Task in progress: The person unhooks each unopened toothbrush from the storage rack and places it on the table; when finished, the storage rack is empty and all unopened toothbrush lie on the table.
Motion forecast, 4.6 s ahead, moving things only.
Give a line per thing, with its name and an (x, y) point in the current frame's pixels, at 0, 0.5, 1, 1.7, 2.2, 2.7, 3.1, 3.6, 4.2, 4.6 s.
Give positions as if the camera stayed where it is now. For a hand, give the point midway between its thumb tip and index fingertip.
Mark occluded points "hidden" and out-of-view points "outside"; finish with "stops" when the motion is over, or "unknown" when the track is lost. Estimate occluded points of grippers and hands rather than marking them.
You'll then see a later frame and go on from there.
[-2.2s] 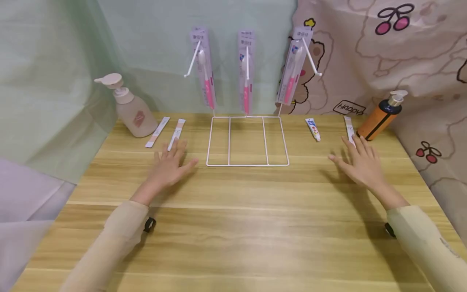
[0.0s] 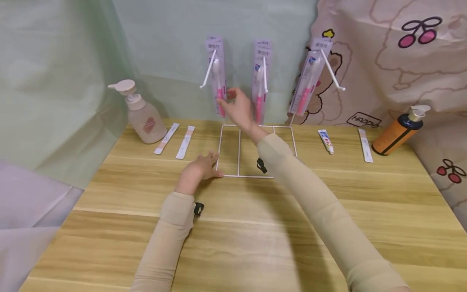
packaged pink toothbrush: (218, 78) (215, 80) (214, 87) (220, 100) (224, 116) (229, 129) (231, 127) (248, 192) (249, 230) (241, 237)
right hand: (214, 95) (206, 102) (207, 110) (224, 124) (231, 138) (235, 153) (242, 158) (254, 209) (249, 240) (242, 248)

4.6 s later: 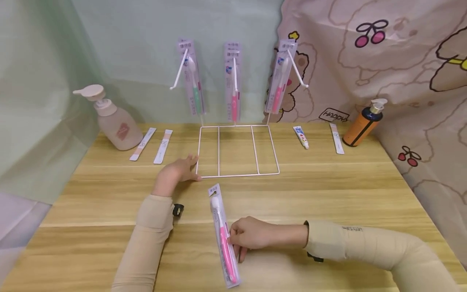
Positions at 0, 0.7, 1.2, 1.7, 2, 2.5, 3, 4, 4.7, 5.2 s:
packaged pink toothbrush: (223, 235) (210, 234) stops
packaged green toothbrush: (193, 79) (193, 79) (193, 79) (193, 79) (193, 79) (193, 79) (190, 79) (189, 80) (194, 95) (198, 111)
right hand: (223, 246) (210, 246) (211, 230) (200, 159) (192, 128) (187, 106) (185, 105) (180, 101) (194, 124) (203, 139)

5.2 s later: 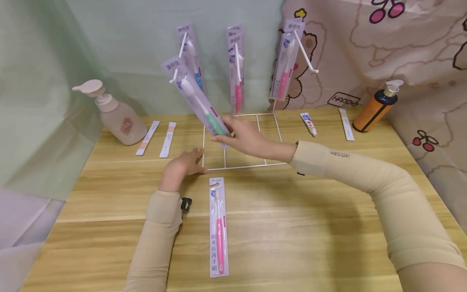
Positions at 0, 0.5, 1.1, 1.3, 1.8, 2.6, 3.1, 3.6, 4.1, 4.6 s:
packaged green toothbrush: (198, 103) (201, 111) (246, 147) (254, 176) (268, 217) (248, 221) stops
right hand: (206, 133) (219, 145) (251, 186) (260, 207) (264, 235) (249, 244) (243, 220) (218, 137) (192, 116) (188, 100)

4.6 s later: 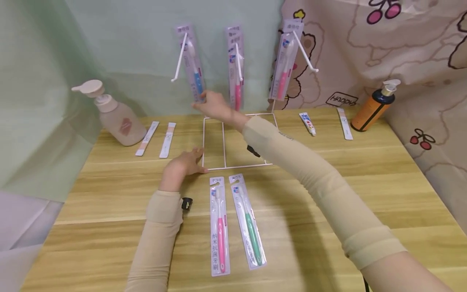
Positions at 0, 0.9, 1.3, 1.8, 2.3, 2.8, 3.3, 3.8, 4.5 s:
packaged blue toothbrush: (193, 66) (191, 66) (191, 66) (192, 71) (191, 79) (195, 91) (203, 109) (205, 122) (272, 197)
right hand: (188, 100) (186, 83) (183, 83) (184, 85) (184, 92) (194, 114) (217, 140) (225, 161) (274, 222)

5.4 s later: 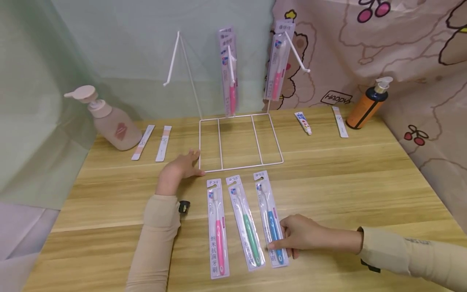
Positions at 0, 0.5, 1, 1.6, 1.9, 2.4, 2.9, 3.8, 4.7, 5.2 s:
packaged pink toothbrush: (230, 73) (230, 73) (230, 73) (230, 73) (230, 73) (227, 75) (229, 78) (236, 109) (237, 131) (259, 156)
right hand: (267, 248) (266, 216) (238, 152) (231, 102) (227, 94) (220, 92) (218, 94) (229, 144) (233, 168) (251, 189)

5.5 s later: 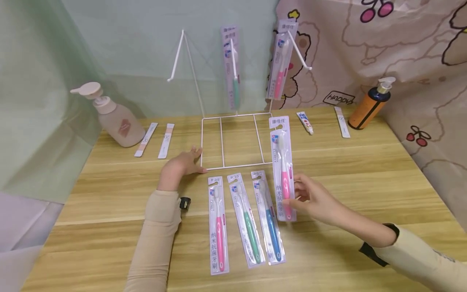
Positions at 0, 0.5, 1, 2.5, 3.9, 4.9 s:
packaged pink toothbrush: (283, 170) (298, 203) (292, 213) (289, 216) stops
packaged green toothbrush: (232, 70) (232, 70) (232, 70) (232, 70) (230, 75) (229, 111)
right hand: (278, 195) (291, 220) (290, 229) (258, 145) (221, 104) (222, 139)

